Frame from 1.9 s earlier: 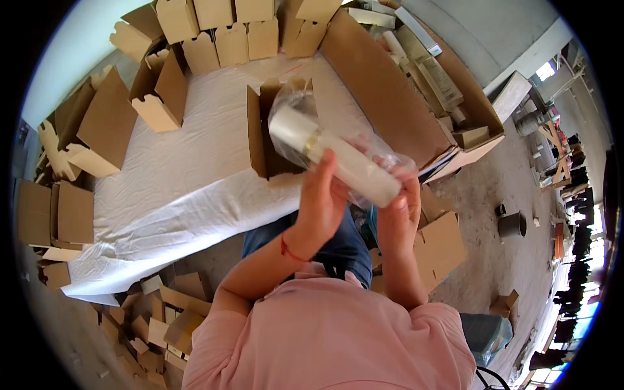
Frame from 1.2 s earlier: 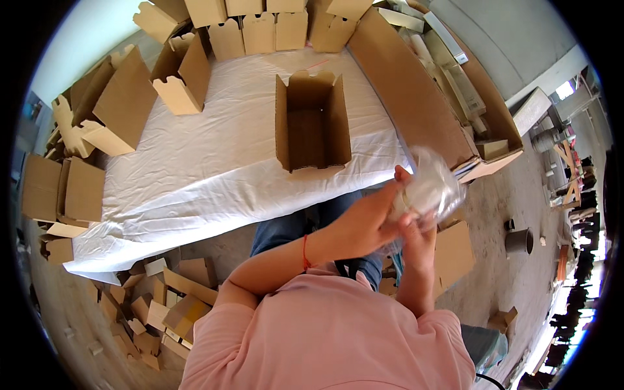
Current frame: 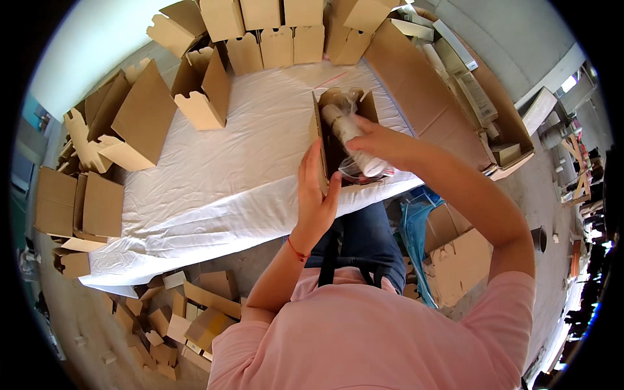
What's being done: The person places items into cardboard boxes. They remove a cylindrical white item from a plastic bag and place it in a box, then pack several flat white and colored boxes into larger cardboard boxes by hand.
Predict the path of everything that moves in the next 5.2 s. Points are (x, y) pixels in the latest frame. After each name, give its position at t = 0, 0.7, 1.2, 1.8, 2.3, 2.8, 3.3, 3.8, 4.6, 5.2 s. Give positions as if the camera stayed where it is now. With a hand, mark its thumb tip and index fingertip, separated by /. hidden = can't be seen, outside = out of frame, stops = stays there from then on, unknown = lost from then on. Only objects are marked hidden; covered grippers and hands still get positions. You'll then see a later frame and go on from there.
white bottle in clear plastic bag: (351, 138) (326, 141) (243, 72) (235, 70) stops
open brown cardboard box with tabbed flaps: (343, 138) (329, 136) (245, 80) stops
long open brown cardboard box: (99, 207) (99, 207) (99, 207) (99, 207) (99, 207) (103, 212) (260, 140) (340, 135) (329, 133) (337, 128)
left hand: (337, 175)/(318, 142) (319, 169)/(312, 174) (229, 86)/(227, 101) (247, 116)/(243, 107) (98, 204)/(80, 202) (94, 209)/(93, 211) (231, 168)/(228, 159) (323, 143)/(323, 140) (267, 136)/(274, 126) (257, 171)/(259, 164)
right hand: (347, 148)/(350, 120) (324, 128)/(318, 108) (356, 161)/(357, 144) (353, 164)/(349, 154) (355, 162)/(351, 156) (355, 164)/(351, 157) (351, 164)/(349, 153) (383, 129)/(385, 120) (383, 131)/(375, 133) (489, 93)/(488, 88)

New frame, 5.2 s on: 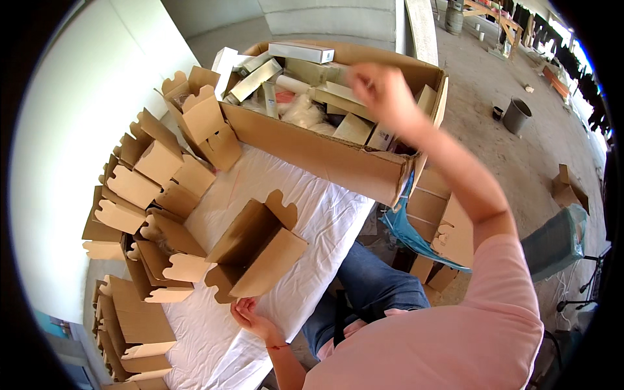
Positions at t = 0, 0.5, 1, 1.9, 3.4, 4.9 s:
white bottle with gold band in clear zip bag: (402, 96) (403, 96) (399, 88) (251, 240) (277, 304) (274, 251)
left hand: (237, 306)/(236, 297) (249, 304)/(248, 298) (248, 303)/(246, 296) (235, 314)/(232, 304) (244, 304)/(238, 292) (257, 300)/(215, 294)
right hand: (354, 85)/(349, 80) (403, 98)/(407, 92) (391, 87)/(403, 84) (302, 217)/(274, 192) (319, 248)/(306, 222) (292, 236)/(280, 232)

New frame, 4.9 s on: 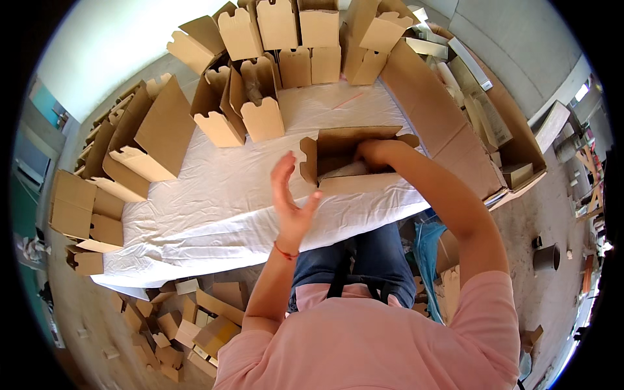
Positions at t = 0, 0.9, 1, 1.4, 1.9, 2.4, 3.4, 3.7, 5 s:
long open brown cardboard box: (358, 160) (306, 104) (309, 104) (302, 94) (295, 90) stops
white bottle with gold band in clear zip bag: (348, 170) (306, 114) (307, 117) (302, 107) (293, 94) stops
open brown cardboard box with tabbed flaps: (73, 205) (73, 205) (73, 205) (73, 205) (73, 205) (73, 205) (74, 185) (171, 135) (373, 134)
left hand: (324, 191)/(291, 157) (319, 147)/(282, 138) (321, 146)/(282, 137) (314, 150)/(288, 139) (319, 152)/(303, 141) (129, 205)/(122, 201) (62, 206)/(61, 200) (134, 198)/(136, 195) (303, 157)/(313, 139)
right hand: (368, 171)/(358, 161) (365, 169)/(370, 145) (356, 167)/(362, 142) (316, 146)/(322, 121) (314, 133)/(319, 119) (320, 134)/(326, 115) (319, 155)/(318, 143) (332, 152)/(333, 140) (401, 140)/(406, 127)

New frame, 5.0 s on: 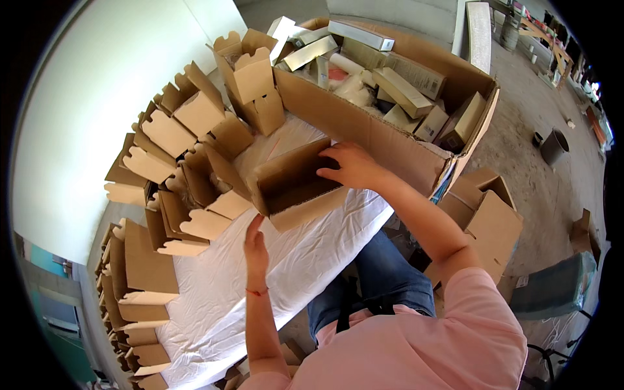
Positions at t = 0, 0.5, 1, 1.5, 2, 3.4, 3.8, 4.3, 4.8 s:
open brown cardboard box with tabbed flaps: (297, 183) (297, 182) (297, 182) (297, 182) (297, 182) (297, 182) (297, 182) (315, 222) (294, 210)
white bottle in clear plastic bag: hidden hidden hidden (309, 82) (325, 94) (292, 172) (298, 193) (316, 226) (298, 212)
left hand: (257, 233)/(256, 214) (283, 246)/(279, 234) (290, 250)/(282, 239) (290, 249)/(284, 239) (295, 242)/(287, 227) (292, 260)/(273, 248) (290, 259)/(278, 247) (317, 262)/(263, 229) (315, 246)/(268, 238)
right hand: (323, 174)/(324, 155) (350, 49)/(350, 45) (305, 97)/(297, 84) (307, 84)/(305, 76) (381, 74)/(359, 74) (322, 164)/(302, 158) (322, 182)/(312, 185) (339, 219)/(316, 211) (311, 207)/(303, 186)

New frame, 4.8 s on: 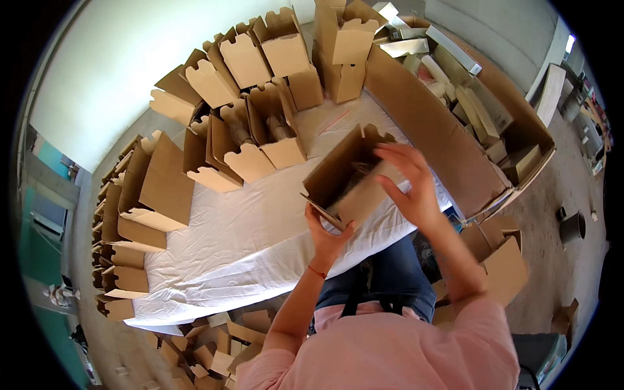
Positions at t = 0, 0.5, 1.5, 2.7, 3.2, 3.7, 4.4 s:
open brown cardboard box with tabbed flaps: (353, 178) (316, 110) stops
white bottle in clear plastic bag: (353, 182) hidden hidden (319, 112) stops
open brown cardboard box with dark interior: (124, 283) (124, 283) (120, 287) (289, 234) (359, 182) (360, 192) (360, 175)
clear bag of white fluffy rolls: (445, 94) (445, 94) (445, 94) (445, 94) (445, 94) (435, 110) (444, 96)
left hand: (354, 222)/(311, 197) (353, 157)/(315, 147) (128, 258)/(119, 256) (247, 276)/(240, 276) (304, 174)/(306, 157) (315, 208)/(318, 206) (320, 204)/(323, 203)
right hand: (380, 181)/(382, 157) (347, 143)/(352, 123) (366, 193)/(366, 177) (368, 203)/(372, 184) (468, 89)/(465, 75) (436, 97)/(427, 91) (456, 94)/(451, 82)

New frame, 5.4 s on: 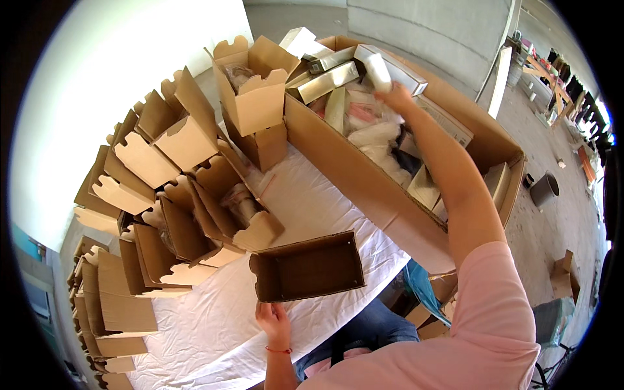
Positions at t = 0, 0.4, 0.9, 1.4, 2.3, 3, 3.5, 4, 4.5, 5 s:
open brown cardboard box with dark interior: (307, 267) (301, 265) (302, 280) (299, 279) (307, 286) (326, 279) (310, 273) (302, 264) stops
white cylindrical bottle with gold band: (383, 83) (386, 69) (351, 89) (401, 78) (345, 95) (338, 91) (385, 124) (369, 261) (356, 266) (361, 261)
left hand: (275, 302)/(275, 299) (272, 300)/(274, 298) (281, 307)/(276, 297) (278, 304)/(274, 296) (270, 303)/(271, 292) (287, 304)/(282, 297) (264, 300)/(262, 290) (275, 178)/(278, 172) (250, 199)/(246, 199) (275, 172)/(275, 167)
right hand: (369, 97)/(381, 89) (369, 67)/(377, 70) (350, 105)/(358, 101) (394, 74)/(386, 76) (347, 109)/(346, 98) (342, 106)/(343, 93) (366, 114)/(361, 123) (357, 259)/(362, 249) (348, 261)/(349, 245) (354, 254)/(350, 247)

